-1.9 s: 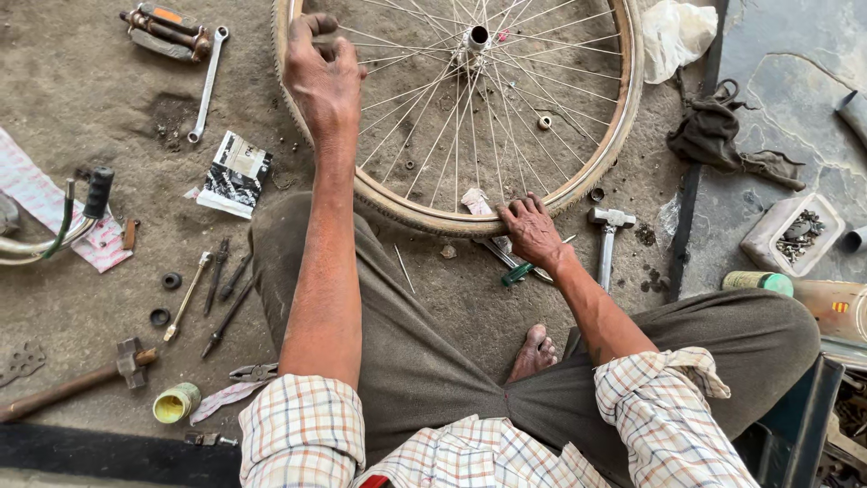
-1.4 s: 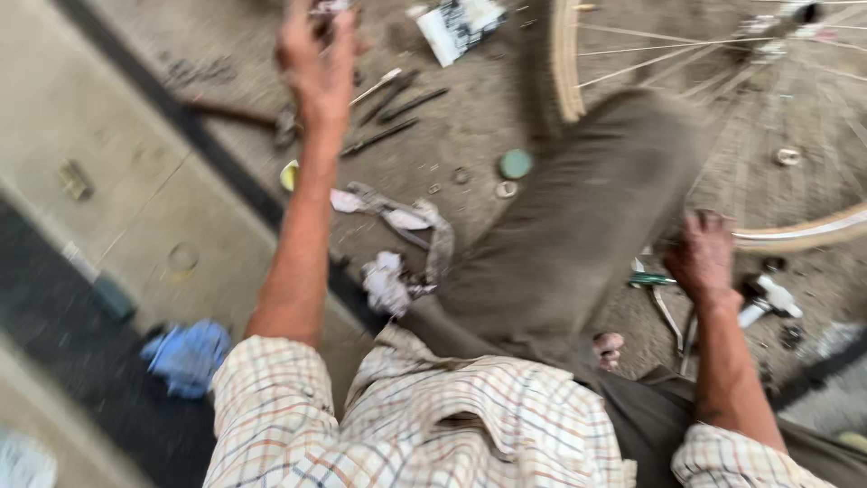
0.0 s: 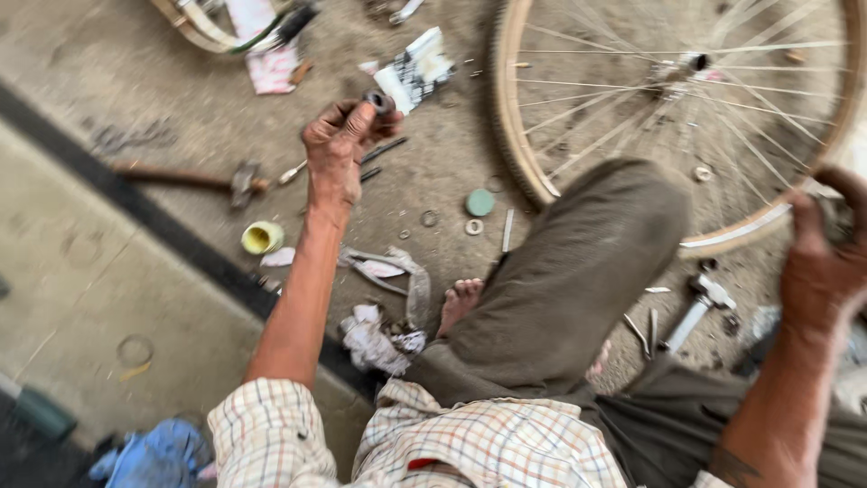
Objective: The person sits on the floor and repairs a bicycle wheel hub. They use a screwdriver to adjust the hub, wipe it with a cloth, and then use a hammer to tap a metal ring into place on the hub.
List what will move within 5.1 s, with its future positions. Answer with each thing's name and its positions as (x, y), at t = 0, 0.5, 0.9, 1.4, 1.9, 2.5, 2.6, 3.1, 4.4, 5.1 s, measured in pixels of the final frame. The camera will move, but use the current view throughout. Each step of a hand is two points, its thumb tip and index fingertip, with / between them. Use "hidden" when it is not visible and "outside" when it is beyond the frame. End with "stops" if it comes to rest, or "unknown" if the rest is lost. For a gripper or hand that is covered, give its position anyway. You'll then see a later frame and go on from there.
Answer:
spoked bicycle wheel: (675, 79) (675, 79) (675, 79) (675, 79) (675, 79) (675, 79) (675, 79) (675, 79) (654, 123) (645, 126)
small steel-handled hammer: (696, 312) (696, 312) (696, 312) (696, 312) (696, 312) (696, 312) (696, 312) (696, 312) (741, 106) (725, 106)
black metal bearing cup: (377, 102) (763, 184) (731, 191) (699, 112) stops
left hand: (366, 110)/(371, 109) (759, 207)/(760, 179) (746, 71)/(726, 64) (739, 47)/(714, 63) (719, 62)/(717, 56) (721, 73)/(717, 62) (718, 74)/(715, 63) (650, 119)/(645, 113) (573, 273)/(573, 257) (567, 277)/(573, 264)
right hand: (791, 203)/(813, 183) (749, 213)/(792, 183) (733, 186)/(731, 184) (693, 118)/(694, 116) (689, 122)/(691, 116) (692, 117)/(704, 104) (693, 117)/(703, 104) (752, 224)/(772, 220) (727, 135)/(753, 101) (712, 137)/(734, 103)

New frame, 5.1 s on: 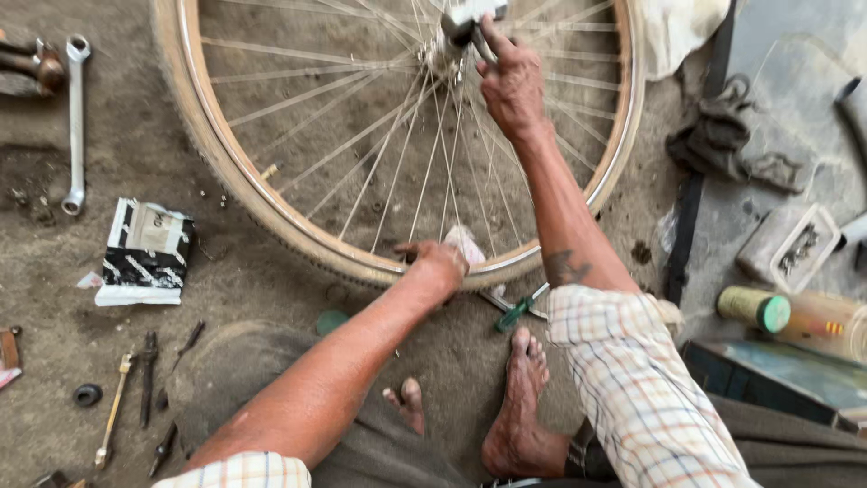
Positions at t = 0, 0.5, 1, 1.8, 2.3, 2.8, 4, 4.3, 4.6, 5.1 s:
spoked bicycle wheel: (433, 57) (447, 65) (445, 57) (447, 55) (445, 52) (451, 57) (451, 64) (455, 53) (447, 58) (434, 57)
small steel-handled hammer: (480, 33) (484, 44) (634, 225) (624, 242) (624, 242) (624, 242) (624, 242) (627, 240) (623, 241) (662, 183)
silver metal ring sleeve: (549, 133) (549, 133) (549, 133) hidden hidden (543, 77) (473, 37) (473, 37) (473, 37) hidden
left hand: (444, 298)/(445, 270) (438, 292)/(441, 268) (449, 296)/(451, 266) (448, 292)/(450, 272) (445, 294)/(448, 275) (444, 292)/(448, 274) (445, 295)/(449, 279) (462, 281)/(458, 254) (455, 72)/(437, 49) (465, 47)/(442, 46)
right hand: (497, 57)/(493, 9) (486, 64)/(484, 22) (624, 229)/(638, 206) (556, 149)/(539, 129) (549, 147)/(556, 133) (525, 99)/(543, 87) (546, 81)/(563, 59) (615, 238)/(643, 242) (605, 252)/(626, 247) (660, 202)/(673, 188)

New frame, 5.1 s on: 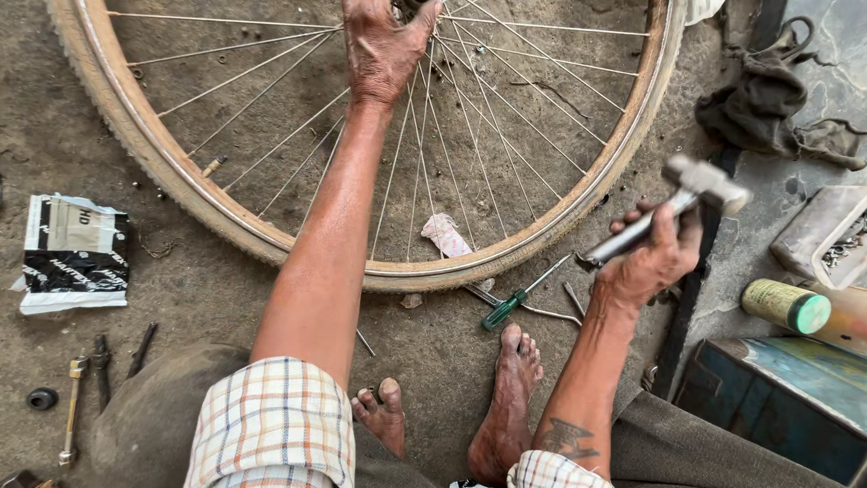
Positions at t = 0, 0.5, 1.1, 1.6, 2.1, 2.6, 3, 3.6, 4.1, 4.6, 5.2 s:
spoked bicycle wheel: (400, 20) (390, 27) (385, 28) (389, 38) (396, 29) (395, 27) (398, 27) (403, 27) (398, 34) stops
small steel-handled hammer: (671, 207) (439, 41) (328, 7) (281, 29) (302, 43) (385, 53) (407, 35) (336, 21) (306, 25) (330, 32) (312, 23)
right hand: (667, 206)/(683, 187) (496, 39)/outside (456, 0)/outside (437, 22)/outside (461, 27)/outside (499, 43)/outside (503, 32)/outside (475, 4)/outside outside outside outside/(440, 2)

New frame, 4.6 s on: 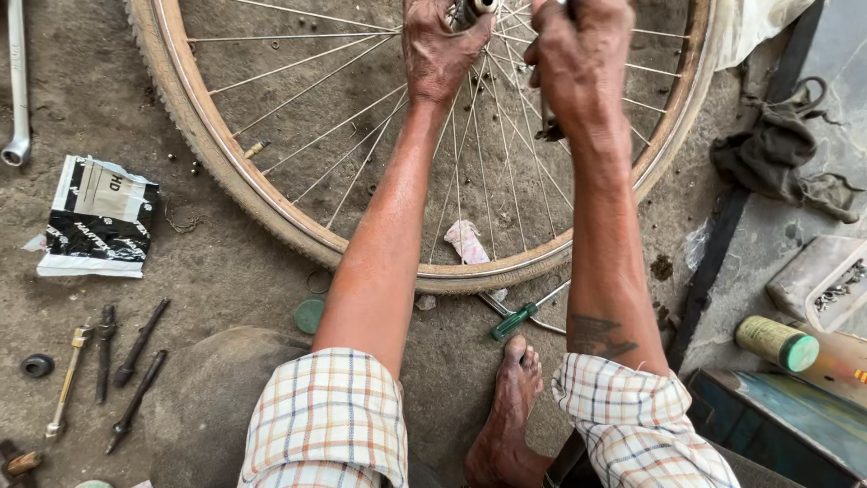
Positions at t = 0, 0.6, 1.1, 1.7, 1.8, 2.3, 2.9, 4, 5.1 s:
spoked bicycle wheel: (452, 30) (450, 33) (442, 33) (449, 28) (447, 31) (443, 32) (450, 40) (453, 45) (469, 39)
small steel-handled hammer: (553, 14) (531, 10) (595, 49) (554, 131) (546, 122) (542, 31) (523, 30) (529, 29) (713, 201)
left hand: (493, 12)/outside (494, 16)/(461, 2) (494, 26)/outside (489, 35)/outside (494, 34)/outside (487, 24)/(476, 18) (492, 37)/(484, 10) (488, 33)/(481, 4) unknown
right hand: outside/(533, 7) outside/(515, 11) (582, 55)/(634, 2) (547, 146)/(600, 109) (542, 140)/(605, 94) (538, 36)/outside (518, 34)/outside (524, 25)/(523, 23) (697, 200)/(743, 184)

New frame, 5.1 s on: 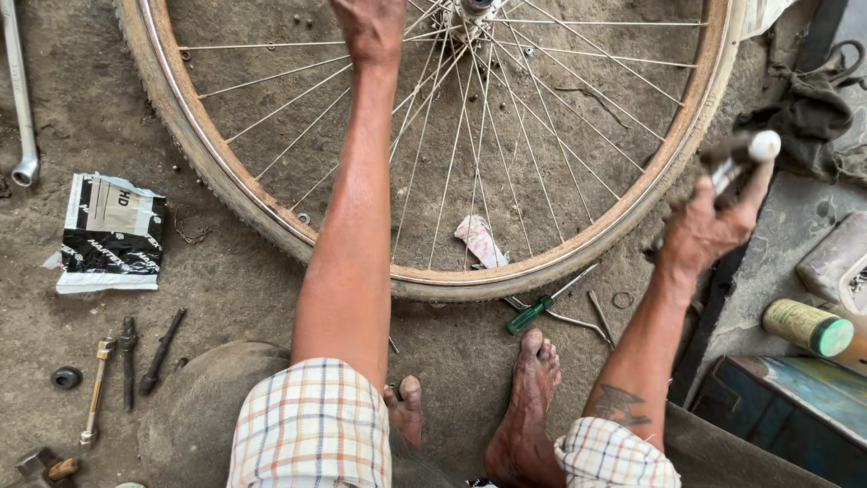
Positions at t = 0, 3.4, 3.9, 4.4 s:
spoked bicycle wheel: (454, 22) (431, 31) hidden hidden
small steel-handled hammer: (723, 174) (544, 141) (514, 60) (521, 57)
right hand: (706, 174)/(756, 153) (528, 150)/(536, 116) outside/(495, 5) outside

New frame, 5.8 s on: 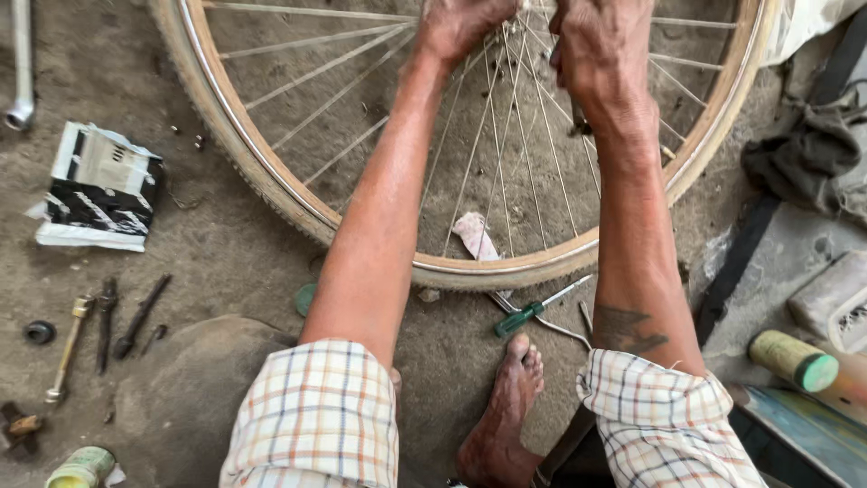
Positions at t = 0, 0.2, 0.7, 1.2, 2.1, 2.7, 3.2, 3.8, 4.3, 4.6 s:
spoked bicycle wheel: (481, 16) (473, 15) (472, 25) (502, 38) stops
small steel-handled hammer: (574, 75) (571, 85) hidden (715, 305) outside outside outside outside (680, 358) (701, 340)
short dark axle bolt: (106, 325) (106, 325) (106, 325) (106, 325) (106, 325) (106, 325) (106, 325) (106, 325) (101, 345) (59, 346)
left hand: outside outside (502, 4)/(486, 0) outside (146, 305)/(128, 294) (48, 296)/(11, 287) (82, 308)/(77, 302) (96, 292)/(92, 284) (135, 342)/(107, 337) (91, 267)/(53, 272)
right hand: outside/(550, 20) (546, 22)/(541, 27) (653, 95)/(653, 74) (670, 284)/(698, 266) (575, 228)/(566, 212) (578, 246)/(570, 228) (617, 253)/(619, 233) (648, 246)/(650, 225) (624, 256)/(639, 245) (624, 252)/(644, 252)

